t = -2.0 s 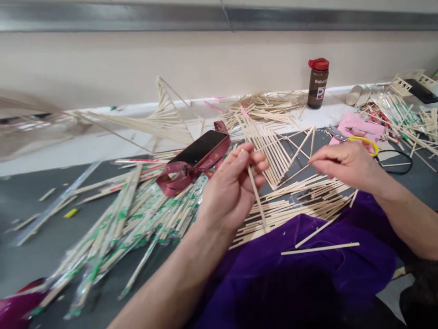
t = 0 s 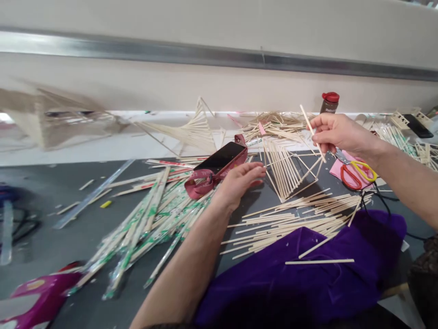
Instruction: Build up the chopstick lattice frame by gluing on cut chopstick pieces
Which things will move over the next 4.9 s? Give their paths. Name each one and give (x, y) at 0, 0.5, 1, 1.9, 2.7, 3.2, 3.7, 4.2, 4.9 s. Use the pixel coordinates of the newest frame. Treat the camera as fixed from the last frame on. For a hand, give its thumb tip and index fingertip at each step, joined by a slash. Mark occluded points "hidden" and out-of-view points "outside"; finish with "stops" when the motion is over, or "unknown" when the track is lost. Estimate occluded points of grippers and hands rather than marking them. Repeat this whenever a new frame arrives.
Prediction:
cut chopstick piece: (313, 133) (296, 134) (293, 146) (292, 153) (292, 159) (292, 160) (292, 164) stops
chopstick lattice frame: (289, 169) (285, 171) (280, 172) (276, 169) stops
left hand: (265, 168)/(264, 167) (282, 159)/(289, 161) (278, 152)/(286, 154) (281, 152)/(286, 155) (280, 153)/(284, 153) (281, 153)/(284, 156) (281, 153)/(284, 152) (280, 153)/(284, 157) (281, 154)/(284, 158)
right hand: (309, 140)/(309, 135) (293, 142)/(296, 140) (290, 147)/(292, 149) (289, 152)/(290, 159) (288, 159)/(291, 162) (289, 161)/(291, 163) (291, 162)/(292, 160) (289, 164)/(293, 166) (288, 165)/(291, 167)

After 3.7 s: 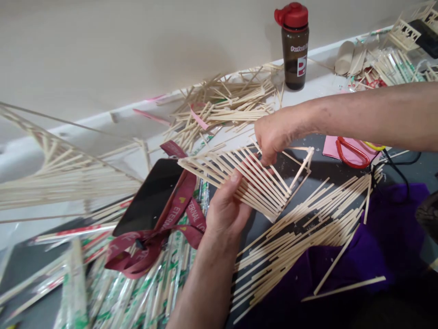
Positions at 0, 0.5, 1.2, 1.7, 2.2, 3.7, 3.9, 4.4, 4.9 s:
cut chopstick piece: (271, 165) (270, 168) (270, 170) (271, 169) (271, 169) (272, 169) (272, 169) (272, 167) (259, 112)
left hand: (240, 169)/(249, 155) (240, 169)/(252, 165) (242, 168)/(253, 166) (243, 168)/(254, 165) (243, 169)/(250, 161) (244, 170)/(253, 168) (246, 170)/(253, 166) (244, 170)/(253, 167) (244, 194)/(246, 184)
right hand: (267, 163)/(269, 159) (266, 168)/(273, 168) (265, 169)/(271, 171) (266, 169)/(273, 171) (268, 168)/(271, 169) (269, 169)/(276, 169) (270, 170)/(275, 166) (267, 166)/(273, 168) (256, 110)/(264, 116)

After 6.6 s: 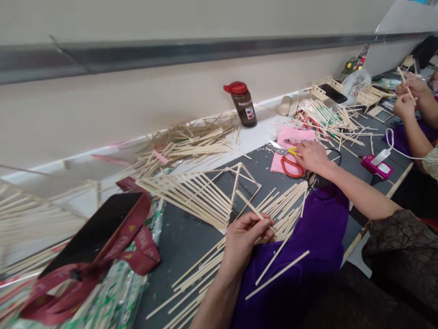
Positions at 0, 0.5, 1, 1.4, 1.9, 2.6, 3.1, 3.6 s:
red and yellow scissors: (289, 158) (283, 165) (289, 180) stops
pink glue gun: (300, 139) (300, 139) (300, 139) (300, 141) (300, 141) (300, 142) (300, 142) (314, 92)
right hand: (296, 155)/(297, 150) (286, 165)/(289, 149) (298, 159)/(302, 162) (309, 151)/(310, 157) (308, 152)/(310, 155) (309, 152)/(311, 156) (305, 153)/(312, 154) (312, 114)/(315, 116)

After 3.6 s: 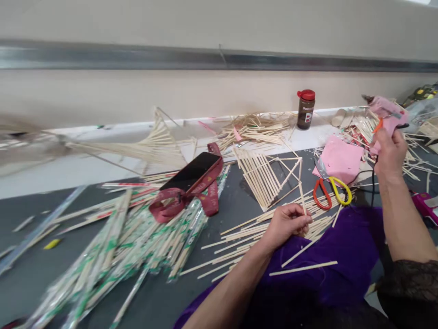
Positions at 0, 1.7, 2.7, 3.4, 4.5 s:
cut chopstick piece: (304, 205) (258, 235) (215, 128) (223, 129) (222, 128)
pink glue gun: (387, 113) (347, 124) (316, 130) (315, 138) (313, 139)
left hand: (315, 219)/(307, 220) (274, 245)/(269, 245) (235, 129)/(235, 127) (243, 132)/(239, 128) (244, 132)/(241, 129)
right hand: (377, 132)/(378, 135) (332, 137)/(333, 121) (316, 156)/(309, 155) (313, 159)/(312, 162) (312, 159)/(316, 166)

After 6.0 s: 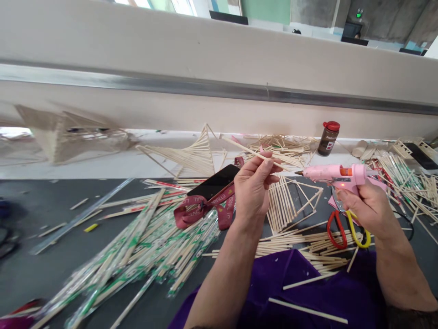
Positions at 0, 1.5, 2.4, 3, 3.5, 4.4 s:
cut chopstick piece: (261, 156) (317, 185) (314, 182) (300, 171) (315, 187) (325, 185)
pink glue gun: (340, 175) (356, 164) (357, 164) (360, 155) (360, 152) (365, 188)
left hand: (276, 159)/(272, 155) (326, 197)/(326, 193) (324, 196)/(323, 192) (312, 180)/(309, 175) (320, 184)/(316, 179) (336, 200)/(337, 194)
right hand: (339, 192)/(339, 196) (350, 180)/(345, 177) (351, 181)/(350, 185) (362, 170)/(351, 172) (360, 177)/(353, 161) (378, 194)/(379, 199)

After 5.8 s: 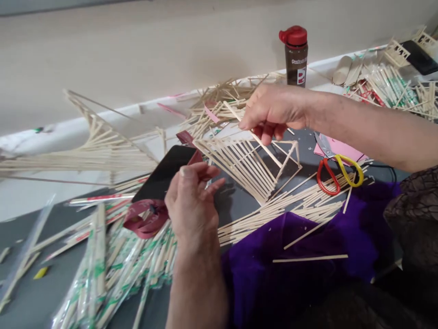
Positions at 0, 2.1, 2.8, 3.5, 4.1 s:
cut chopstick piece: (253, 134) hidden (267, 158) stops
left hand: (191, 162)/(208, 167) (234, 161)/(242, 154) (235, 161)/(242, 154) (236, 159)/(243, 156) (237, 158)/(245, 156)

